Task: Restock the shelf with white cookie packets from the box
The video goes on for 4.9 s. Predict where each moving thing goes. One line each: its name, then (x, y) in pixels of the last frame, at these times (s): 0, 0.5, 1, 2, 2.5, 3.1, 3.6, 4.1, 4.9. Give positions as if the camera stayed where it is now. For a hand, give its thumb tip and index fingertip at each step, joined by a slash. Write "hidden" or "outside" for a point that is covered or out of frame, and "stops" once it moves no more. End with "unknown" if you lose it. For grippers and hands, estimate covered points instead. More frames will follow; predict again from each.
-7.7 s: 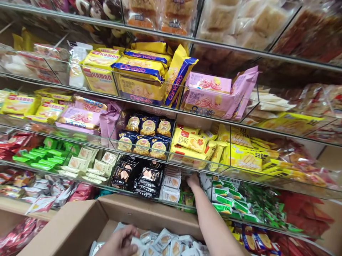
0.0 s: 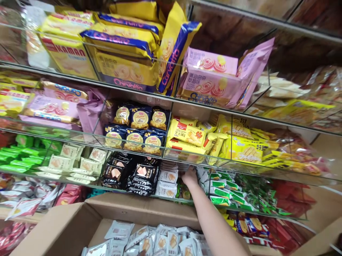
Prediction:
white cookie packet: hidden hidden outside (143, 250) outside (184, 178) hidden hidden (184, 180)
right hand: (183, 173)/(189, 169) outside unknown

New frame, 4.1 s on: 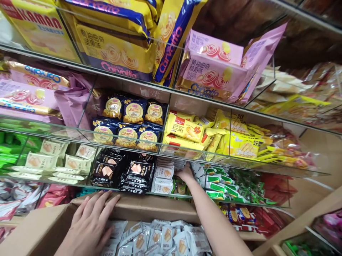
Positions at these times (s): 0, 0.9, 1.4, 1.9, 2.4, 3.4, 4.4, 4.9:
white cookie packet: hidden hidden (156, 250) outside (174, 210) (177, 174) hidden (180, 174)
left hand: (110, 221)/(118, 198) (107, 227)/(118, 201) (127, 241)/(134, 216) outside (120, 235)/(127, 220) (103, 210)/(104, 196) stops
right hand: (177, 173)/(183, 163) outside (165, 243)/(169, 247) (158, 253)/(156, 249) (183, 210)/(181, 200) (177, 184)/(181, 169) (174, 176)/(183, 164) (175, 200)/(172, 202)

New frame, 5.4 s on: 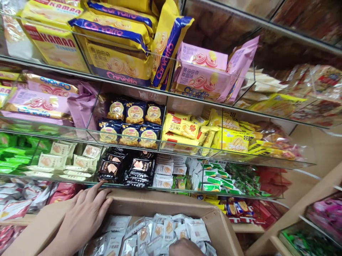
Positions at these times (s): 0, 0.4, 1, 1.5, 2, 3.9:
white cookie packet: hidden (156, 238) (159, 223) (178, 174) (179, 169) (180, 174)
left hand: (110, 201)/(110, 191) (155, 246)/(157, 230) (148, 238)/(145, 254) (111, 198)/(110, 193) (111, 199)/(110, 192) unknown

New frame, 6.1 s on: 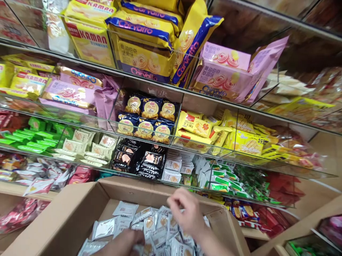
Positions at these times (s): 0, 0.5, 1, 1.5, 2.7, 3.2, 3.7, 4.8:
white cookie packet: hidden (153, 238) (156, 222) (153, 235) (184, 168) (187, 170) (187, 170) hidden
white cookie packet: hidden hidden hidden hidden hidden hidden (148, 246) (183, 166)
left hand: outside/(143, 248) (150, 220)/(153, 218) (151, 221)/(155, 212) (156, 231)/(155, 224) unknown
right hand: (170, 201)/(169, 206) (157, 235)/(158, 234) (168, 218)/(169, 218) (153, 240)/(153, 230) (185, 160)/(185, 164) outside (153, 247)/(155, 233) (187, 166)/(186, 162)

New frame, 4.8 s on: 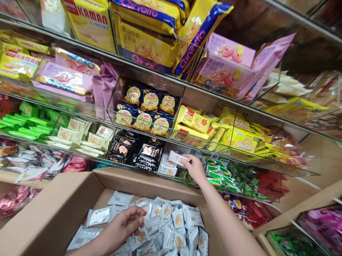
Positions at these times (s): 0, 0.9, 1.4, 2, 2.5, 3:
white cookie packet: hidden hidden hidden (152, 221) (149, 208) (143, 218)
right hand: (183, 159)/(182, 156) (178, 159)/(179, 156) (162, 194)/(160, 194) (153, 226)/(156, 210) (156, 215)/(155, 213) (153, 217)/(154, 216)

